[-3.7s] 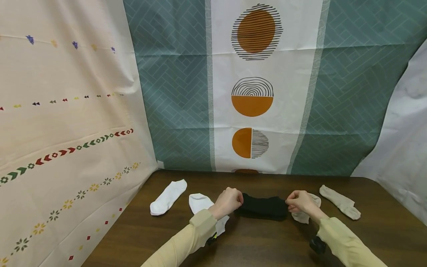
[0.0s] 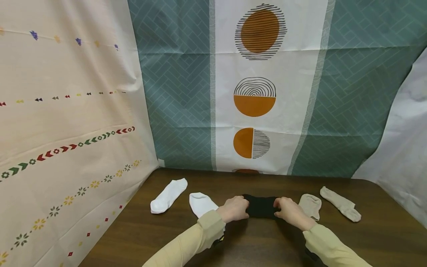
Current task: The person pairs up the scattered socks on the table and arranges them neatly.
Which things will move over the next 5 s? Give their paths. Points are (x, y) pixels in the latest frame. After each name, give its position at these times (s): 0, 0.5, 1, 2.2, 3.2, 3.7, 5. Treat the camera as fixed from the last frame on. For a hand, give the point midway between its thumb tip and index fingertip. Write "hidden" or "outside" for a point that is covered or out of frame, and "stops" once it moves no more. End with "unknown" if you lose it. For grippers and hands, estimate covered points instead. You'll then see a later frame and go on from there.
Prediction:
pair of black socks: (262, 207) (259, 203) (258, 199) (254, 189) (255, 185) stops
left hand: (245, 215) (245, 212) (245, 208) (244, 199) (245, 193) (245, 192) (251, 176)
right hand: (273, 212) (272, 209) (270, 205) (266, 196) (264, 195) (263, 195) (259, 179)

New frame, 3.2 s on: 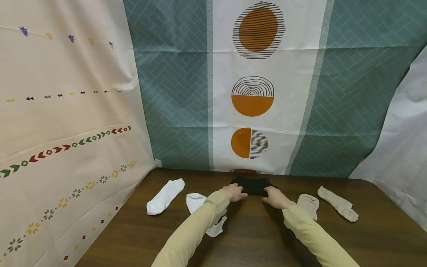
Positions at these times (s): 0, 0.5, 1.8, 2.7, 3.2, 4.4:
left hand: (243, 193) (243, 192) (249, 176) (234, 190) (219, 194) (199, 194)
right hand: (262, 195) (261, 195) (257, 179) (248, 192) (239, 200) (222, 215)

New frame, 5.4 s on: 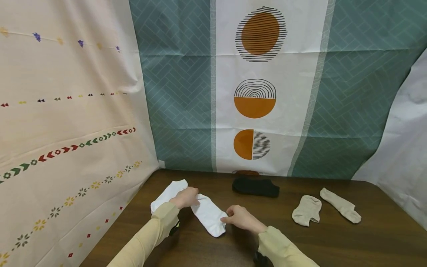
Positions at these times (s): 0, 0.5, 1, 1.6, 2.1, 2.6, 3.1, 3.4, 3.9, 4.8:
white ankle sock: (208, 215) (208, 216) (208, 217) (207, 218) (210, 217) (214, 214) (217, 212) (219, 211) (225, 211) (233, 210)
left hand: (196, 201) (194, 200) (191, 200) (189, 200) (189, 199) (191, 198) (191, 198) (192, 197) (196, 198) (205, 199)
right hand: (222, 219) (223, 221) (222, 222) (223, 225) (223, 220) (227, 212) (231, 207) (234, 205) (239, 203) (248, 203)

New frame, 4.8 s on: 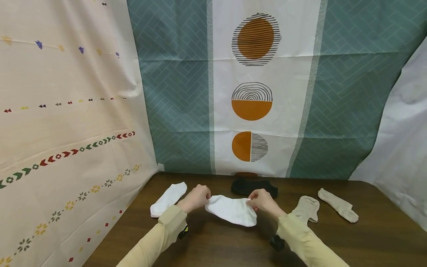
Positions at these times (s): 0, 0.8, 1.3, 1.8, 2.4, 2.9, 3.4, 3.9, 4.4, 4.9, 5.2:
white ankle sock: (231, 210) (239, 208) (244, 206) (251, 206) (255, 206) stops
left hand: (204, 201) (211, 198) (215, 198) (223, 198) (228, 198) (229, 200) (230, 201) stops
right hand: (246, 204) (255, 201) (260, 200) (266, 199) (271, 198) stops

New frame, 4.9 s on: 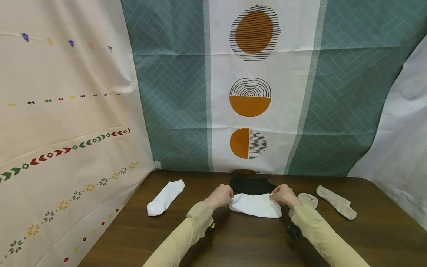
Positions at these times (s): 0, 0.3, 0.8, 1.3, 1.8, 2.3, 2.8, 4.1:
left hand: (229, 201) (229, 201) (229, 201) (229, 201) (228, 201) (227, 202) (225, 202) (196, 195)
right hand: (270, 198) (270, 199) (269, 198) (270, 198) (271, 198) (272, 201) (273, 200) (263, 191)

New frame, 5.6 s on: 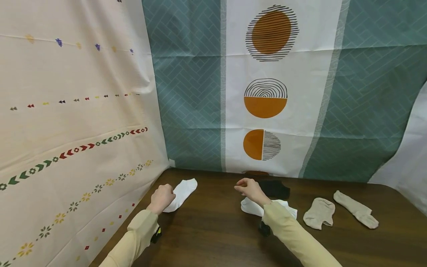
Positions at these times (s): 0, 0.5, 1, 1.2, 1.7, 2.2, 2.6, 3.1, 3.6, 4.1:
white ankle sock: (180, 194) (180, 194) (180, 194) (180, 194) (183, 195) (190, 199) (191, 199) (189, 200) (189, 203) (190, 204)
left hand: (168, 198) (170, 201) (169, 200) (169, 203) (170, 207) (174, 207) (174, 204) (169, 201) (166, 203) (165, 203)
right hand: (234, 187) (222, 194) (215, 197) (212, 199) (210, 200) (211, 199) (211, 195) (207, 195) (208, 199) (208, 199)

